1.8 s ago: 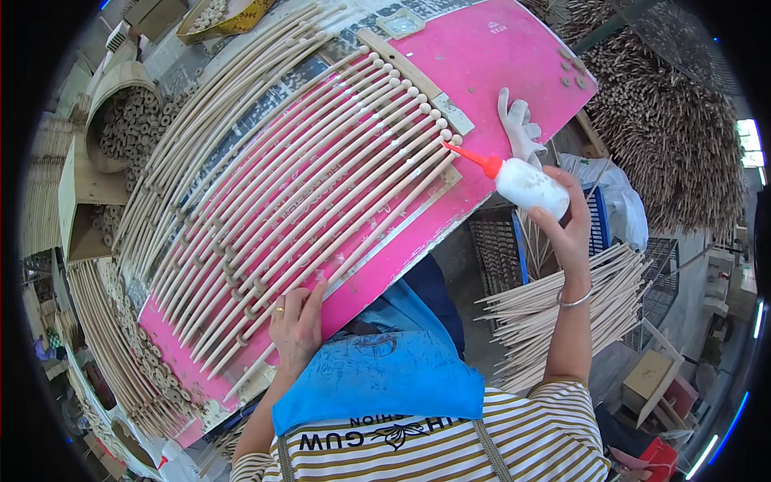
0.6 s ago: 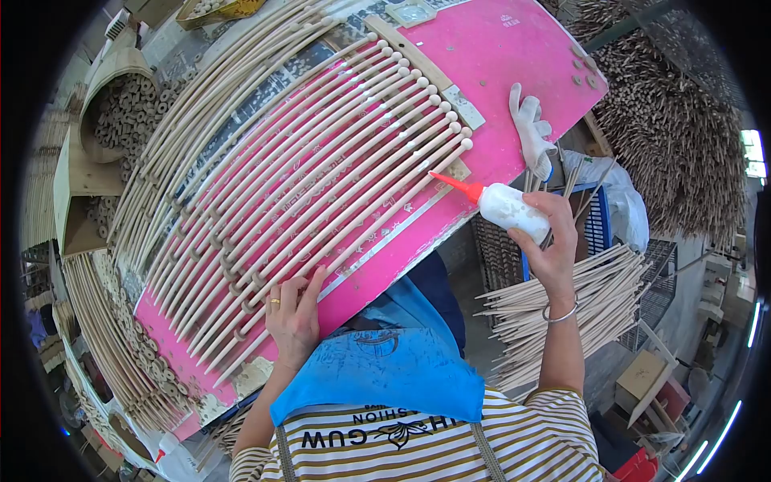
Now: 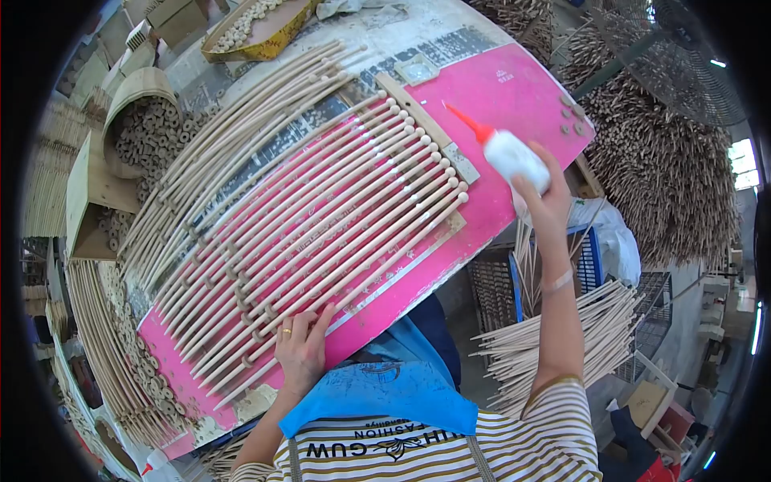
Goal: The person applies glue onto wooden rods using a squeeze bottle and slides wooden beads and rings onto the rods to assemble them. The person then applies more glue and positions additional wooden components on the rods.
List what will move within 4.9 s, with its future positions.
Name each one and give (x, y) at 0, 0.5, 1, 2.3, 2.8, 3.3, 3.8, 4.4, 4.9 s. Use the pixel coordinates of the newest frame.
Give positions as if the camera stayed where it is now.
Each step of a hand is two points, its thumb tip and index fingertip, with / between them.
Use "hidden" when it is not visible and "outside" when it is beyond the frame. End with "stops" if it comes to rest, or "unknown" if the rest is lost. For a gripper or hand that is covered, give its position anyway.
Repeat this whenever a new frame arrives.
white glue bottle with red nozzle: (513, 160) (459, 93) (436, 124) (501, 207) (496, 270) (494, 268) (486, 129) (452, 95) (455, 97)
left hand: (320, 329)/(329, 306) (320, 332)/(324, 307) (261, 378)/(251, 363) (325, 349)/(328, 322) (323, 346)/(329, 324) (324, 344)/(328, 324) (328, 349)/(330, 322) (315, 348)/(318, 325) (293, 364)/(287, 344)
right hand: (514, 179)/(530, 149) (465, 99)/(487, 78) (377, 327)/(371, 317) (511, 223)/(528, 190) (504, 283)/(522, 255) (502, 281)/(518, 256) (485, 134)/(503, 122) (450, 104)/(470, 92) (422, 186)/(426, 170)

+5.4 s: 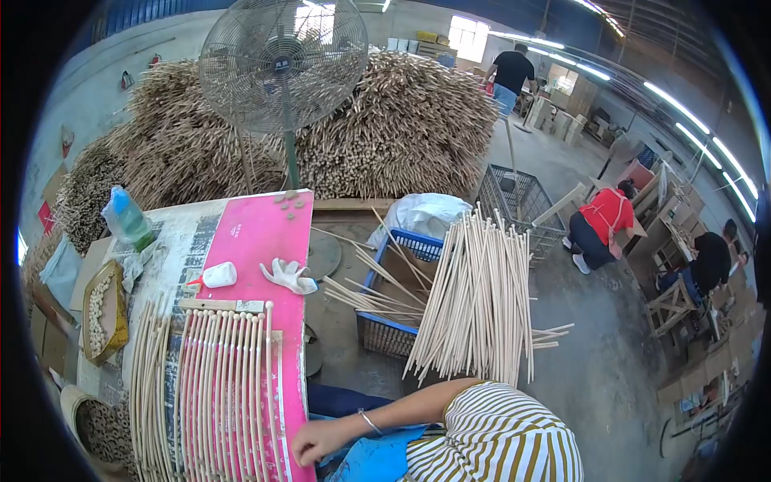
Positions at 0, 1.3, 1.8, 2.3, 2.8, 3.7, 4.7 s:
ball-tipped wooden rod: (271, 404) hidden hidden hidden (283, 420) (276, 434) (266, 417)
small brown wooden ring: hidden hidden hidden hidden (271, 366) (276, 366) (271, 342)

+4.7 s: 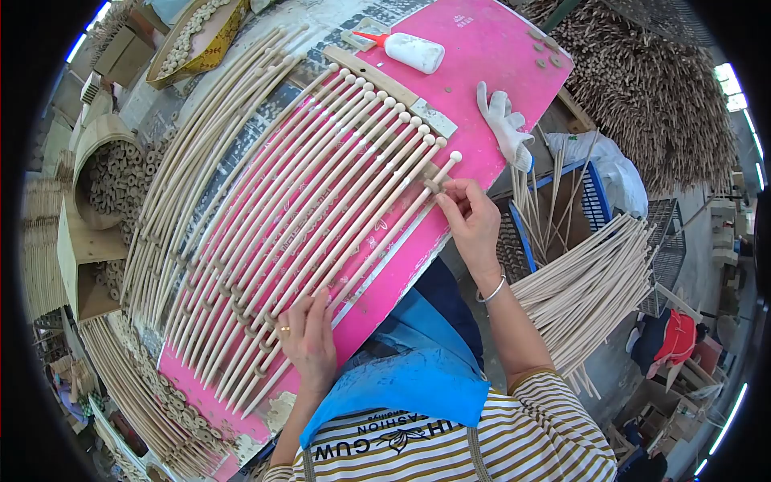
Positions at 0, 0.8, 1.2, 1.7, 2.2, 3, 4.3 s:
ball-tipped wooden rod: (334, 266) (343, 274) (353, 270) (331, 293) (339, 305) (342, 308) (343, 274)
small brown wooden ring: hidden hidden hidden (314, 325) (335, 307) (402, 235) (423, 183)
left hand: (324, 310)/(322, 291) (296, 337)/(302, 314) (267, 378)/(249, 349) (318, 347)/(298, 301) (317, 351)/(291, 306) (313, 355)/(309, 336) (336, 291)/(336, 272)
right hand: (442, 196)/(448, 190) (402, 229)/(392, 228) (415, 211)/(397, 229) (333, 294)/(321, 307) (340, 320)/(323, 304) (415, 254)/(400, 236) (466, 196)/(456, 199)

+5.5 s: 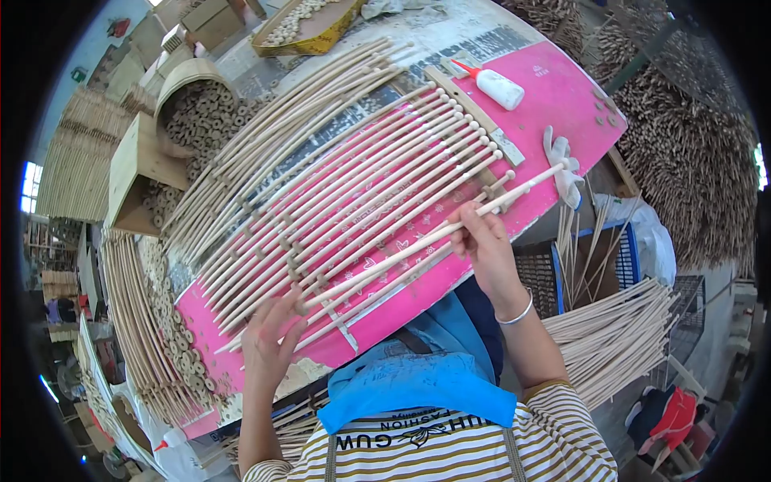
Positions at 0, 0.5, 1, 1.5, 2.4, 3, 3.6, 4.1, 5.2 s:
ball-tipped wooden rod: (388, 263) (382, 272) (379, 265) (379, 236) (374, 285) (376, 283) (370, 250) (368, 253) (360, 248)
ball-tipped wooden rod: (355, 253) (355, 253) (355, 253) (355, 253) (355, 253) (355, 253) (355, 253) (355, 253) (387, 263)
small brown wooden ring: (301, 307) (340, 299) (371, 286) (405, 271) (456, 233) (459, 232) (476, 182) (481, 179) (474, 171)
left hand: (302, 322)/(295, 293) (324, 310)/(329, 283) (363, 300)/(356, 260) (375, 299)/(375, 259) (362, 310)/(370, 289) (369, 301)/(378, 280) (393, 244)/(402, 226) (378, 243)/(384, 224) (321, 319)/(321, 304)
right hand: (468, 207)/(451, 222) (452, 216)/(438, 228) (380, 273)/(373, 267) (405, 278)/(398, 269) (471, 243)/(461, 230) (474, 238)/(467, 230) (513, 218)/(505, 218) (517, 224)/(508, 221) (434, 223)/(421, 238)

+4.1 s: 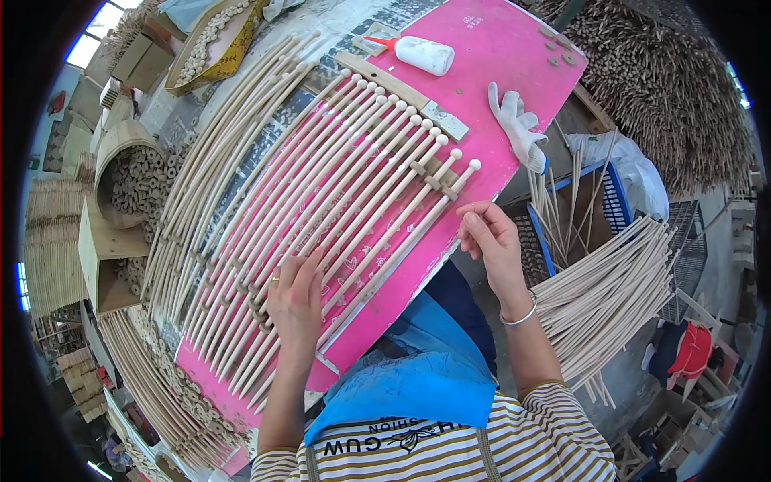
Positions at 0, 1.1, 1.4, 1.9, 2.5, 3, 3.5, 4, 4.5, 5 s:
ball-tipped wooden rod: (320, 253) (349, 275) (343, 288) (340, 294) (340, 300) (346, 300) (340, 260) (336, 255) (337, 273) (337, 273)
ball-tipped wooden rod: (310, 245) (310, 245) (310, 245) (310, 245) (310, 245) (310, 245) (310, 245) (310, 245) (308, 249) (338, 257)
small brown wooden ring: hidden (287, 348) (323, 315) (363, 268) (390, 243) (413, 228) (419, 170) stops
left hand: (320, 272)/(320, 251) (289, 360)/(285, 346) (318, 339)/(311, 327) (317, 346)/(313, 334) (316, 342)/(315, 326) (328, 327)/(327, 311) (342, 264)/(340, 248) (326, 266)/(324, 247) (293, 277)/(297, 258) (269, 351)/(246, 323)
right hand: (468, 215)/(458, 212) (363, 247)/(355, 264) (319, 309)/(312, 307) (348, 291)/(337, 276) (394, 262)/(381, 246) (413, 240)/(407, 238) (452, 201)/(446, 197) (458, 208)/(450, 204) (444, 225)/(436, 220) (341, 244)/(331, 263)

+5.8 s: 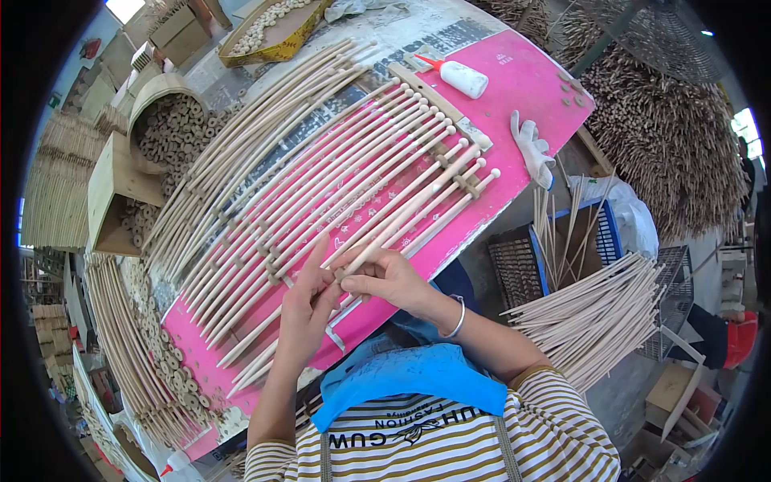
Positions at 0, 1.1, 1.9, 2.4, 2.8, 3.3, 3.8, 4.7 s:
ball-tipped wooden rod: (355, 265) (357, 262) (346, 226) (349, 217) (350, 216) stops
ball-tipped wooden rod: (318, 234) (318, 234) (318, 234) (318, 234) (318, 234) (332, 226) (330, 221) (330, 233)
small brown wooden ring: (341, 276) (428, 200) (432, 152) stops
left hand: (334, 287)/(320, 236) (327, 290)/(332, 267) (351, 223)/(357, 203) (348, 224)/(356, 204) (348, 225)/(357, 204) (330, 229)/(338, 210) (315, 226)/(325, 203) (338, 241)/(334, 232)
right hand: (349, 274)/(336, 260) (428, 201)/(419, 197) (458, 175)/(451, 178) (444, 152)/(435, 135) (443, 152)/(435, 143) (482, 165)/(478, 158) (465, 147)/(462, 139) (442, 150)/(433, 146)

